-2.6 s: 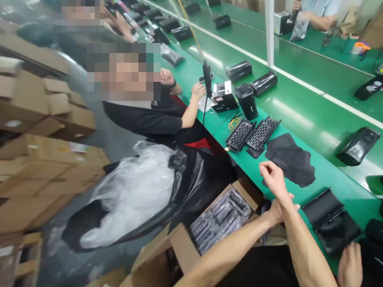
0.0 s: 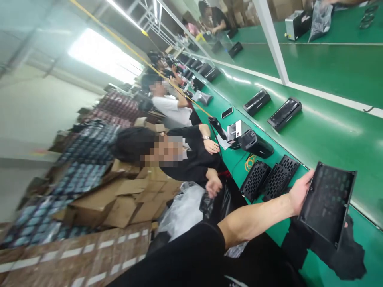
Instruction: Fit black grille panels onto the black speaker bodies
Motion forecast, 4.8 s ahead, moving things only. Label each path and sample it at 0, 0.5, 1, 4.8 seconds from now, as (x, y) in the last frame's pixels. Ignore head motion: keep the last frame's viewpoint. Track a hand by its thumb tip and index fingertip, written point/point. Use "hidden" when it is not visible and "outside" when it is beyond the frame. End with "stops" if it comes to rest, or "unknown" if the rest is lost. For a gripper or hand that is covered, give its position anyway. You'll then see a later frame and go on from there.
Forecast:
black grille panel with cloth lining: (328, 204) (330, 203) (358, 220) hidden
left hand: (312, 171)/(338, 192) (312, 172)/(344, 193) (339, 187)/(377, 222) (323, 210)/(321, 208)

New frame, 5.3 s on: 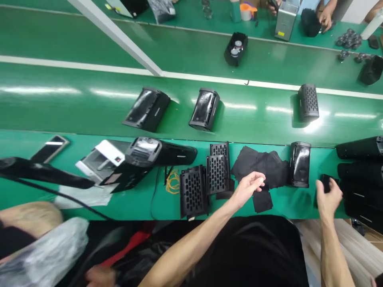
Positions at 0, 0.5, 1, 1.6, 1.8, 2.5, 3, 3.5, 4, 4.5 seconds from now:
black grille panel with cloth lining: (326, 188) (327, 200) (271, 216) (277, 205) (279, 201) (275, 195) (274, 194) (271, 193) (274, 191) (268, 192)
left hand: (265, 178)/(264, 179) (275, 174)/(273, 169) (265, 192)/(267, 181) (267, 184)/(268, 176) (266, 189)/(267, 175) (260, 195)/(268, 175) (261, 189)/(268, 173) (261, 188)/(267, 173) (261, 186)/(268, 170) (259, 186)/(267, 166)
right hand: (315, 182)/(326, 179) (333, 203)/(334, 201) (296, 194)/(298, 189) (298, 191)/(299, 187) (300, 192)/(301, 186) (300, 189)/(304, 187) (299, 189)/(303, 187) unknown

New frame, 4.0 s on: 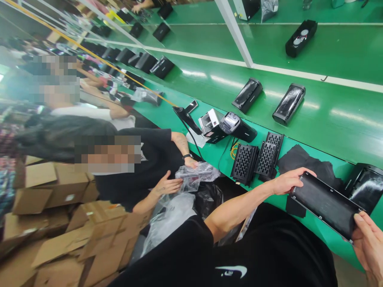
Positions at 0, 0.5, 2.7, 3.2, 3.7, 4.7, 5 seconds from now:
black grille panel with cloth lining: (326, 205) (329, 202) (310, 180) (346, 185) hidden hidden hidden
black speaker body: (365, 187) (365, 187) (365, 187) (368, 190) (372, 194) (369, 175) (378, 177)
left hand: (304, 189)/(315, 178) (303, 189)/(318, 174) (288, 167)/(334, 164) (333, 180)/(354, 178) (343, 181)/(366, 179) (361, 175)/(371, 147) (362, 200)/(369, 154)

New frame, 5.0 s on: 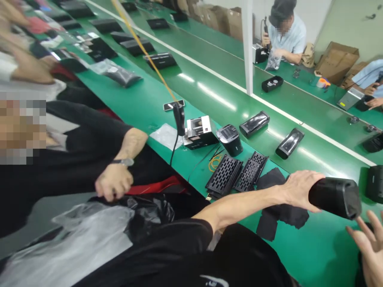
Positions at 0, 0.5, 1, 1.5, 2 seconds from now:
black speaker body: (334, 198) (315, 212) (312, 216) (305, 217) (295, 220)
left hand: (325, 215)/(328, 181) (297, 192)/(297, 176) (297, 203)/(297, 181) (298, 201)/(295, 183) (296, 196)/(289, 188)
right hand: (339, 222)/(369, 206) (319, 236)/(347, 222) (321, 239)/(335, 225) (320, 229)/(323, 221) (314, 226)/(310, 225)

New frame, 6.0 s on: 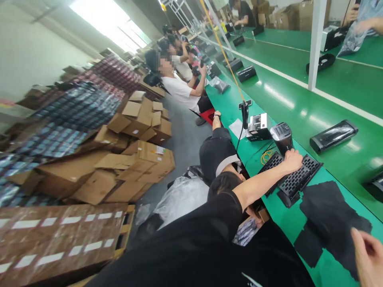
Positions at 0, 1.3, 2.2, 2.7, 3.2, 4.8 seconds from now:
black perforated grille panel: (299, 176) (364, 223) (354, 246) (349, 246) (352, 247) outside
black mesh cloth sheet: (338, 219) (364, 227) (356, 248) (349, 248) (350, 249) outside
left hand: (302, 163)/(298, 162) (324, 210)/(332, 195) (338, 214)/(336, 209) (329, 212)/(337, 210) unknown

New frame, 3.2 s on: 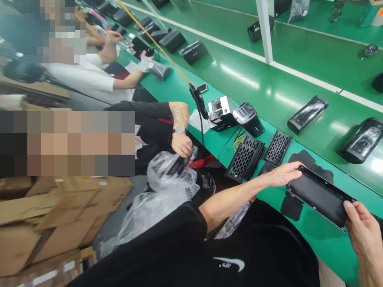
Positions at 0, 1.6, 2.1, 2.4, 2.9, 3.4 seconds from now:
black perforated grille panel: (320, 198) (363, 204) (359, 200) (354, 195) (349, 189) (353, 192)
black mesh cloth sheet: (320, 199) (361, 204) (356, 201) (351, 197) (345, 190) (348, 192)
right hand: (343, 202)/(347, 210) outside unknown

